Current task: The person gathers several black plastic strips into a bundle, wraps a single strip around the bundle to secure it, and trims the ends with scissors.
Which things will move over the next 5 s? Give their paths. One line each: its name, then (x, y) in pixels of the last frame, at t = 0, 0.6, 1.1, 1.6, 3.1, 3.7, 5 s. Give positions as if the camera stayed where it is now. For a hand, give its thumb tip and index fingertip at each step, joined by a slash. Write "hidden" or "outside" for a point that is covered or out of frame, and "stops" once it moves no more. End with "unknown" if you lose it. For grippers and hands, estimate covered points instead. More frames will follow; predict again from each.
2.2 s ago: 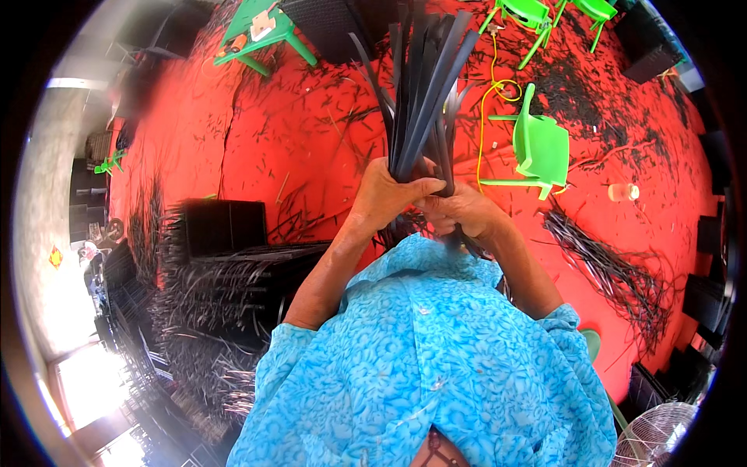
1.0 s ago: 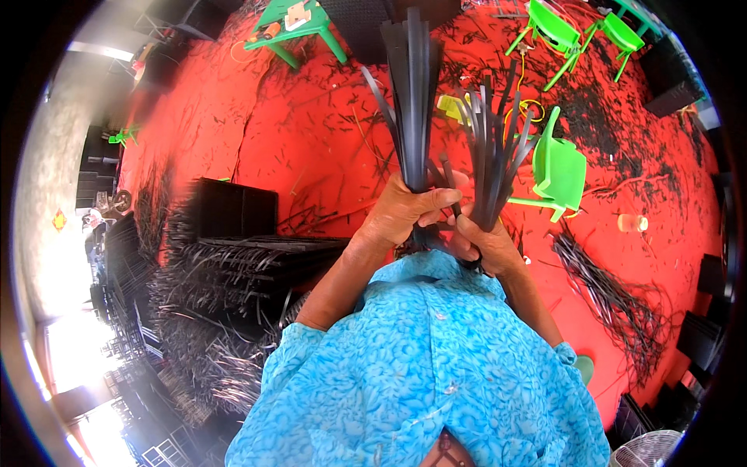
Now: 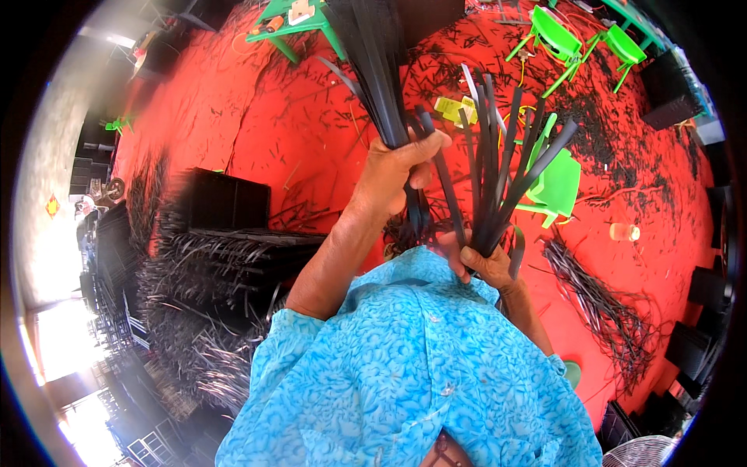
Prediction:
thick bundle of black plastic strips: (385, 99) (408, 107) (420, 113) (439, 129) (349, 94) (302, 126) (327, 132)
thin bunch of black plastic strips: (493, 204) (475, 209) (481, 214) (469, 219) (459, 180) (439, 171) (436, 196)
left hand: (436, 132)/(444, 137) (451, 150)/(462, 144) (460, 162)/(462, 164) (458, 192)/(460, 190) (402, 140)/(413, 143) (365, 148)/(377, 145) (390, 176)/(399, 166)
right hand: (461, 248)/(442, 237) (457, 253)/(436, 248) (458, 259)/(436, 253) (446, 260)/(429, 253) (454, 213)/(439, 217) (425, 200)/(418, 226) (429, 228)/(425, 244)

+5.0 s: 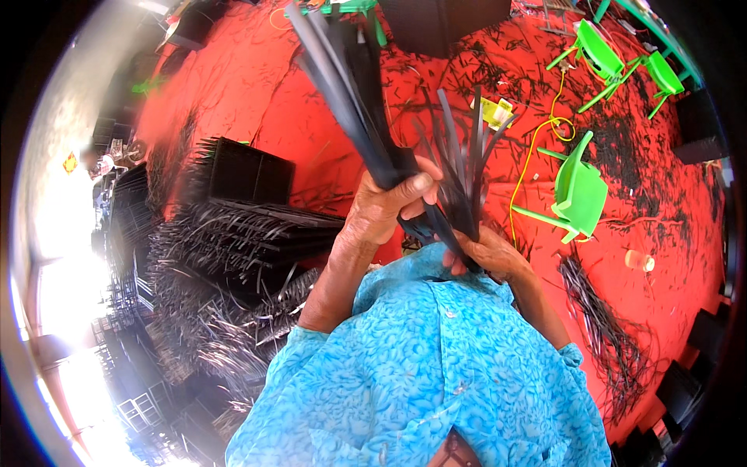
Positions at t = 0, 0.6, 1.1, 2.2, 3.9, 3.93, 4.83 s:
thick bundle of black plastic strips: (365, 123) (360, 125) (386, 127) (392, 128) (422, 120) (424, 120) (412, 125)
thin bunch of black plastic strips: (463, 198) (487, 206) (483, 219) (482, 219) (499, 219) stops
left hand: (424, 175)/(433, 165) (405, 153)/(413, 159) (425, 158)/(442, 149) (431, 160)/(444, 158) (448, 160)/(449, 165) (452, 158)/(452, 163) (441, 164)/(441, 171)
right hand: (453, 228)/(447, 244) (466, 229)/(452, 225) (461, 243)/(451, 236) (463, 243)/(451, 244) (476, 242)/(459, 252) (481, 240)/(462, 250) (480, 228)/(464, 240)

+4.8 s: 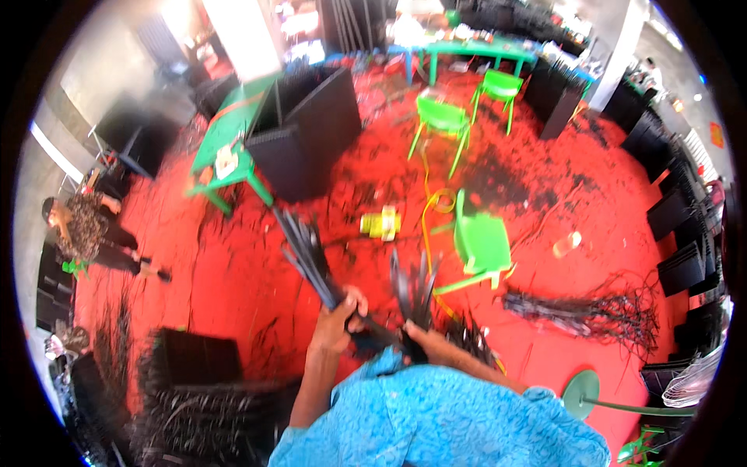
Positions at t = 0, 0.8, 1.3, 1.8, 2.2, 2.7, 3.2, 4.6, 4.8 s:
thick bundle of black plastic strips: (319, 273) (335, 263) (344, 265) (312, 263) (306, 268) (313, 268) (308, 256) (328, 273) (325, 271)
thin bunch of black plastic strips: (416, 307) (406, 313) (400, 318) (415, 315) (421, 318) stops
left hand: (352, 293)/(355, 298) (370, 288)/(377, 280) (377, 293)/(381, 291) (355, 284)/(361, 288) (345, 286)/(352, 290) (351, 285)/(358, 291) (344, 270)/(353, 269) (360, 289)/(366, 293) (361, 286)/(366, 289)
right hand: (408, 322)/(402, 338) (396, 338)/(389, 343) (393, 348)/(386, 349) (401, 339)/(394, 342) (400, 344)/(388, 324) (401, 343)/(392, 321) (403, 343)/(391, 321) (411, 338)/(399, 329) (414, 334)/(401, 337)

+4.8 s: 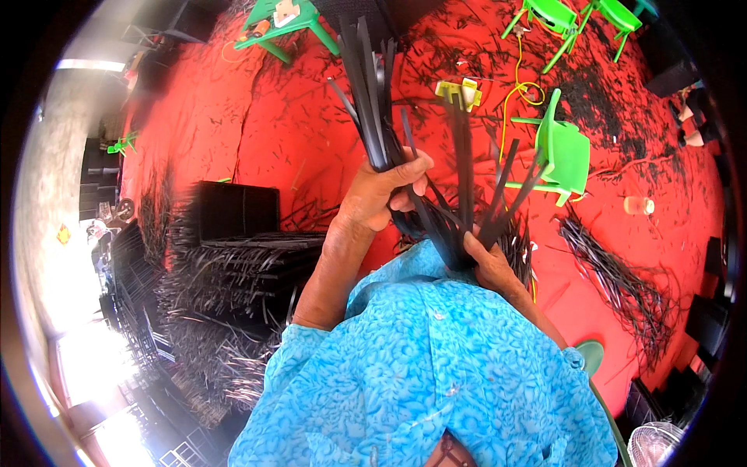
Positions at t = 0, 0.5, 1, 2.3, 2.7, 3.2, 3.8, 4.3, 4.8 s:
thick bundle of black plastic strips: (377, 128) (388, 127) (383, 135) (372, 131) (380, 131) (393, 131) (407, 140) (405, 142) (402, 147)
thin bunch of black plastic strips: (483, 215) (488, 217) (494, 216) (505, 224) (508, 225) (504, 223) (497, 221) stops
left hand: (420, 156)/(426, 161) (430, 161)/(436, 164) (421, 165)/(422, 179) (418, 156)/(428, 154) (422, 165)/(433, 167) (433, 164)/(437, 168) (451, 186)/(443, 180) (446, 187)/(437, 186) (443, 187)/(436, 189)
right hand: (467, 230)/(451, 227) (474, 224)/(460, 233) (482, 216)/(471, 218) (479, 233)/(470, 242) (484, 231)/(467, 230) (477, 226)/(467, 218) (461, 237)/(460, 227) (468, 231)/(457, 227) (468, 229)/(456, 231)

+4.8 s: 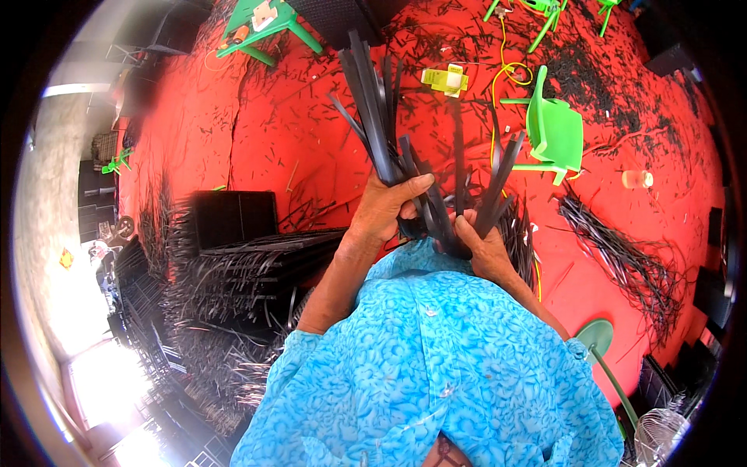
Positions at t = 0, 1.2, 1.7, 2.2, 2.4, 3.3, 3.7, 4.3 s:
thick bundle of black plastic strips: (382, 138) (387, 136) (387, 129) (388, 117) (388, 116) (437, 133) (382, 117) (371, 125)
thin bunch of black plastic strips: (488, 204) (489, 203) (491, 194) (483, 196) (489, 194) (475, 176) (505, 173) (531, 182)
left hand: (428, 175)/(421, 177) (423, 165)/(429, 163) (430, 161)/(432, 168) (428, 145)/(435, 145) (433, 152)/(437, 156) (465, 185)/(461, 177) (430, 155)/(428, 152) (415, 152)/(422, 136)
right hand: (459, 216)/(447, 218) (463, 212)/(447, 218) (464, 208)/(452, 215) (456, 221)/(449, 222) (460, 218)/(447, 218) (458, 202)/(455, 210) (478, 194)/(474, 207) (488, 185)/(476, 198)

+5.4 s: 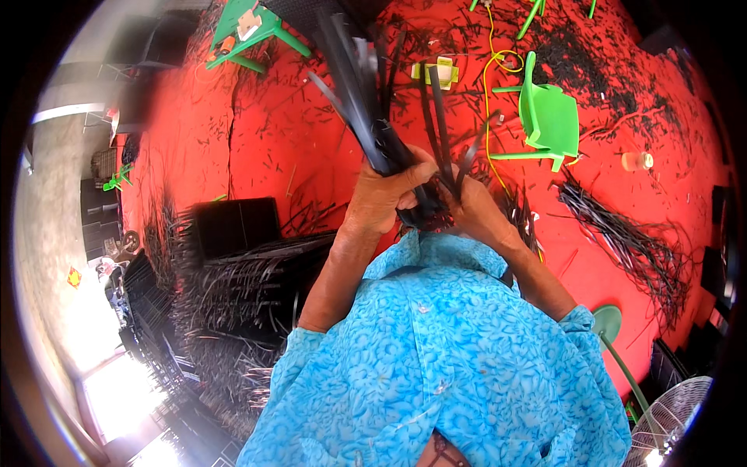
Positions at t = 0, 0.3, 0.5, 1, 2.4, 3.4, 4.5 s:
thick bundle of black plastic strips: (373, 128) (383, 131) (386, 134) (339, 123) (358, 132) (350, 133) (354, 139)
thin bunch of black plastic strips: (446, 158) (446, 157) (442, 161) (472, 158) (473, 162) (463, 160) (438, 179)
left hand: (427, 164)/(425, 156) (427, 170)/(424, 163) (435, 180)/(433, 167) (396, 152)/(398, 149) (403, 164)/(410, 144) (394, 153)/(403, 144) (394, 161)/(401, 161)
right hand: (442, 185)/(436, 172) (440, 187)/(437, 175) (435, 188)/(430, 170) (454, 196)/(443, 194) (451, 190)/(443, 199) (454, 190)/(447, 197) (440, 220)/(433, 216)

